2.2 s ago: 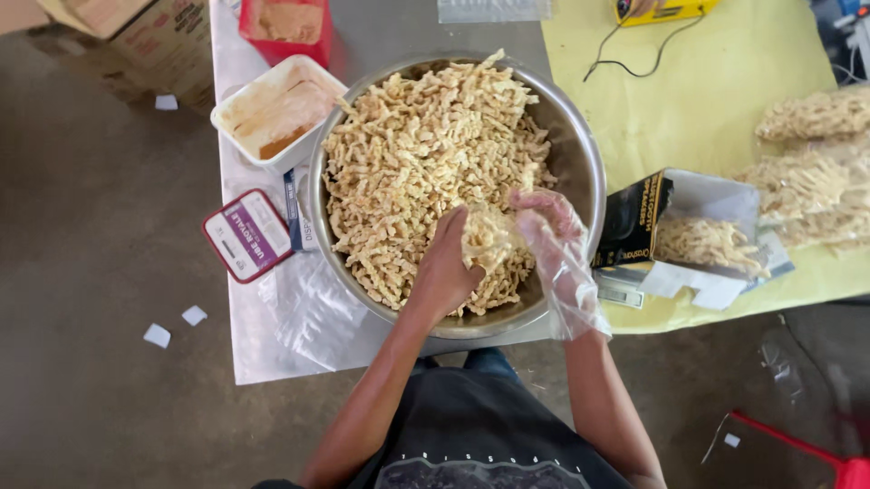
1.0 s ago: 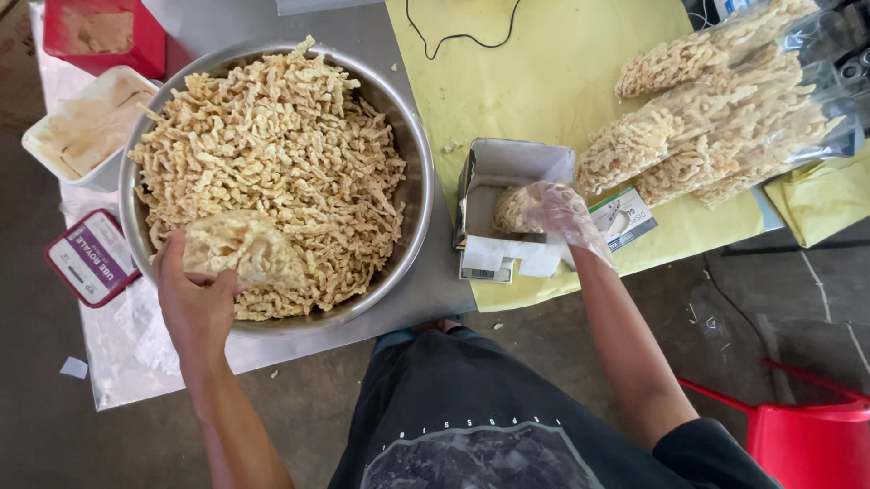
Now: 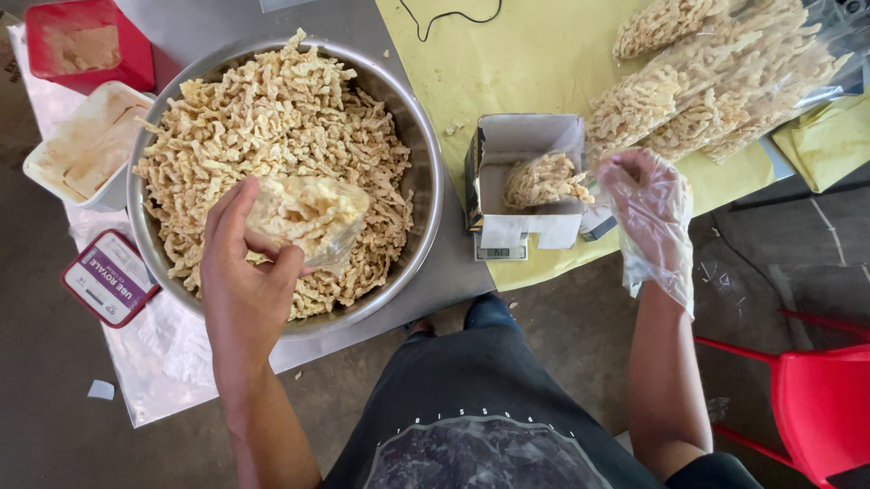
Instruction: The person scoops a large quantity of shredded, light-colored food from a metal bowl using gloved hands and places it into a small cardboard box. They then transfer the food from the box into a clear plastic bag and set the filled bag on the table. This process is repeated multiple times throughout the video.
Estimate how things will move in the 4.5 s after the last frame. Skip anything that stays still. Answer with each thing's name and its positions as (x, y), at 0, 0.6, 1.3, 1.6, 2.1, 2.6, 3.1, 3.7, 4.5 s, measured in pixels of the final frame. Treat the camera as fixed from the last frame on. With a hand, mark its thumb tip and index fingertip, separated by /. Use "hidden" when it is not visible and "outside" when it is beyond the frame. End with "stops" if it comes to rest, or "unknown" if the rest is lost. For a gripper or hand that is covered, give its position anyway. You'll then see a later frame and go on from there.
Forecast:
clear plastic bag of snacks: (546, 182) (560, 174) (565, 179) (547, 182) (545, 178) (558, 174) (553, 176) (597, 148) (674, 10)
clear plastic bag of snacks: (307, 220) (489, 141) (400, 163) (370, 185) (369, 199) (372, 202) (406, 189) (574, 95) (628, 143)
left hand: (291, 247)/(256, 176) (460, 173)/(447, 73) (386, 189)/(359, 116) (355, 205)/(324, 138) (351, 218)/(321, 155) (356, 219)/(325, 162) (387, 210)/(364, 145) (551, 129)/(562, 22) (618, 160)/(619, 96)
right hand: (602, 169)/(606, 161) (561, 177)/(581, 167) (625, 165)/(617, 160) (571, 188)/(557, 178) (572, 183)/(568, 173) (622, 161)/(611, 151) (571, 186)/(581, 175) (665, 81)/(669, 110) outside

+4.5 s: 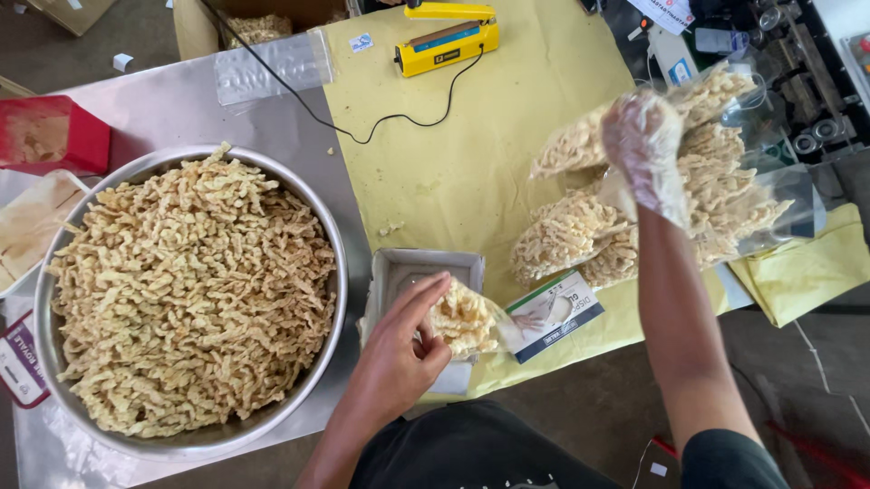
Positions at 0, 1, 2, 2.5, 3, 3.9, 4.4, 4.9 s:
clear plastic bag of snacks: (585, 144) (551, 184) stops
clear plastic bag of snacks: (465, 319) (463, 294) (437, 299) stops
few snack pieces: hidden hidden hidden hidden hidden (290, 310) (523, 274) (490, 275)
left hand: (439, 345)/(446, 276) (446, 302)/(454, 259) (309, 339)/(302, 313) (259, 391)/(257, 377) (254, 393)/(249, 380) outside (216, 439)/(217, 426) (227, 430)/(229, 416)
right hand: (623, 112)/(624, 127) (558, 287)/(567, 280) (474, 355)/(490, 347) (457, 331)/(469, 319) (415, 306)/(419, 295) (287, 317)/(291, 308) (539, 282)/(541, 285) (489, 291)/(495, 288)

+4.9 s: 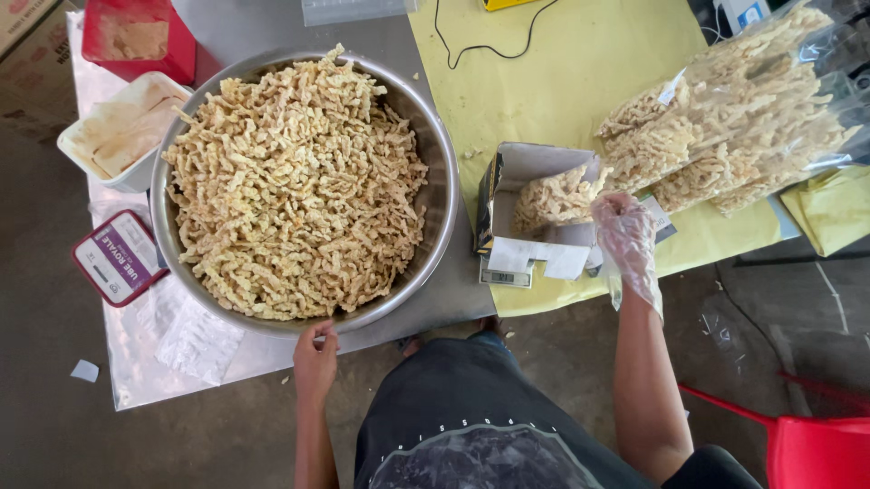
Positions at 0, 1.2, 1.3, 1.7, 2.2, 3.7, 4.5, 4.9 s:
clear plastic bag of snacks: (557, 200) (557, 200) (557, 200) (564, 195) (576, 178) (487, 204) (650, 117) (647, 125)
few snack pieces: (600, 187) (634, 183) (602, 198) hidden hidden hidden hidden hidden
left hand: (333, 331)/(330, 321) (358, 301)/(355, 294) (388, 285)/(386, 276) (548, 217)/(553, 194) (547, 195)/(554, 151) (471, 215)/(458, 155) (628, 107)/(638, 79) (625, 128)/(640, 107)
right hand: (600, 201)/(600, 201) (634, 197)/(645, 196) (616, 209)/(623, 205) (652, 230)/(653, 227) (636, 203)/(635, 206) (556, 164)/(549, 142) (699, 278)/(694, 277) (682, 275)/(678, 276)

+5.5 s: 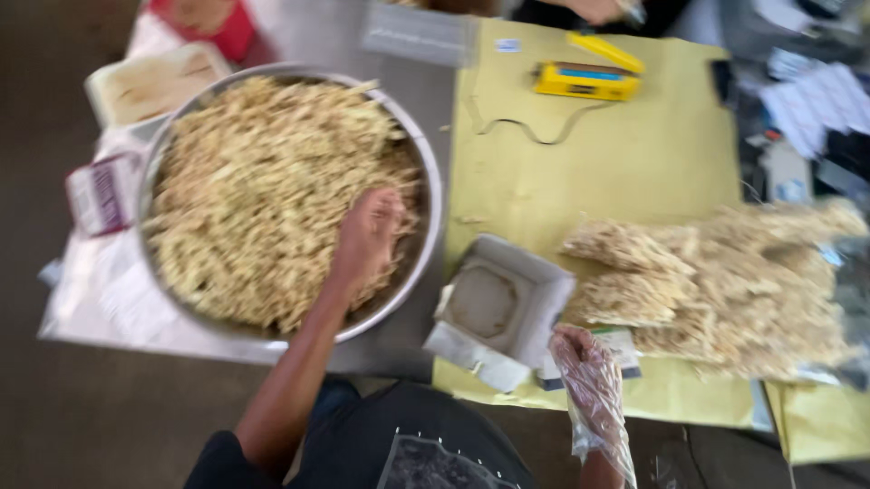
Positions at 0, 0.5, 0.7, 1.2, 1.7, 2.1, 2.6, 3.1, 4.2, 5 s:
clear plastic bag of snacks: hidden hidden (191, 310) (178, 313) (158, 306) (132, 291) (170, 264) (220, 264) (309, 256) (274, 265)
left hand: (396, 213)/(392, 197) (171, 334)/(162, 339) (175, 342)/(158, 354) (162, 333)/(173, 344) (127, 314)/(130, 318) (111, 251)/(123, 262) (159, 219)/(164, 237) (219, 237)/(215, 235) (285, 276)/(294, 233) (257, 291)/(252, 235)
right hand: (555, 346)/(558, 335) (337, 342)/(350, 332) (319, 354)/(337, 346) (324, 349)/(343, 338) (390, 278)/(404, 284) (400, 261)/(393, 268) (375, 237)/(354, 233) (365, 237)/(336, 215) (384, 233)/(352, 192) (276, 231)/(285, 209)

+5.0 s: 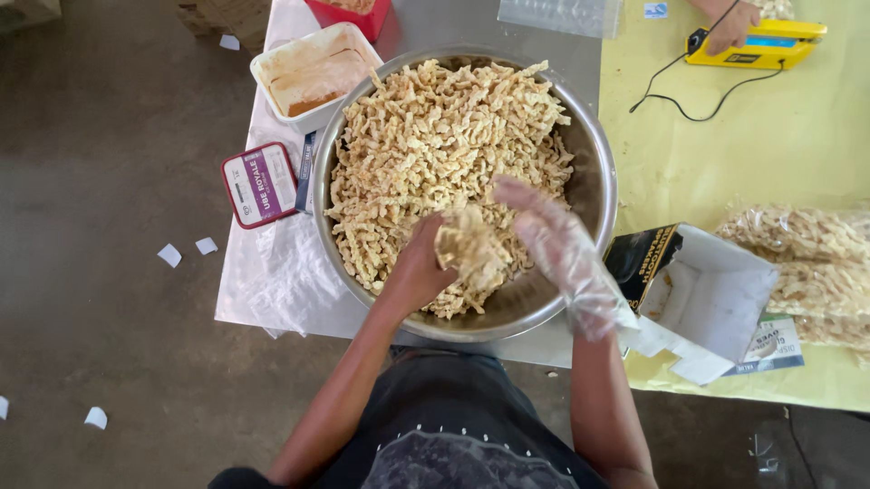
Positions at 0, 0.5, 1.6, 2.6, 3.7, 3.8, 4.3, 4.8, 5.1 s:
clear plastic bag of snacks: (470, 250) (433, 262) (464, 240) (445, 260) (457, 251) (453, 260) (437, 268) (458, 247) (457, 248)
handful of snack strips: hidden hidden hidden hidden hidden hidden (481, 234) (506, 196) (469, 223)
left hand: (457, 277)/(443, 217) (430, 289)/(407, 224) (469, 280)/(448, 213) (443, 283)/(422, 221) (440, 279)/(420, 213) (432, 288)/(412, 222) (419, 294)/(405, 229) (448, 281)/(424, 213) (455, 290)/(433, 218)
right hand: (525, 220)/(508, 195) (543, 206)/(534, 213) (488, 233)/(484, 171) (521, 204)/(495, 203) (548, 196)/(541, 196) (551, 209)/(553, 221) (510, 207)/(493, 208) (551, 182)/(504, 160) (494, 207)/(490, 175)

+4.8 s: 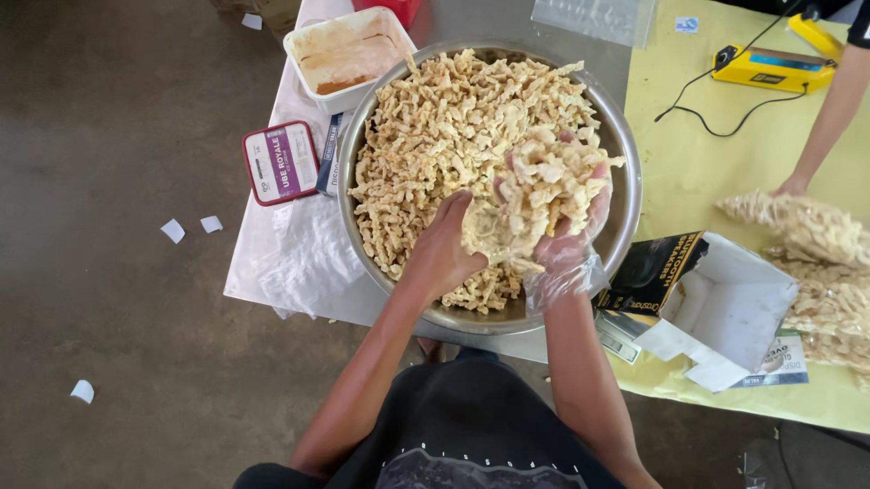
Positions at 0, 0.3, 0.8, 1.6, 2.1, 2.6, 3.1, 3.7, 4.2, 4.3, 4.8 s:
clear plastic bag of snacks: (489, 234) (488, 235) (490, 232) (830, 239) (737, 309) (713, 312) stops
handful of snack strips: (551, 183) (517, 205) hidden hidden hidden hidden hidden hidden hidden hidden hidden
left hand: (482, 265)/(462, 196) (489, 274)/(470, 202) (467, 253)/(467, 196) (845, 241)/outside (740, 311)/(772, 276) (617, 269)/(608, 248) (304, 282)/(293, 289) (321, 277)/(307, 282) (327, 296)/(312, 306) (323, 296)/(311, 307) (314, 266)/(308, 273)
right hand: (599, 173)/(552, 147) (548, 189)/(542, 159) (561, 202)/(554, 188) (644, 351)/(630, 340) (660, 366)/(646, 353) (613, 348)/(598, 336) (540, 324)/(520, 310) (518, 344)/(517, 339) (503, 349)/(502, 332) (514, 357)/(500, 335) (498, 335)/(498, 325)

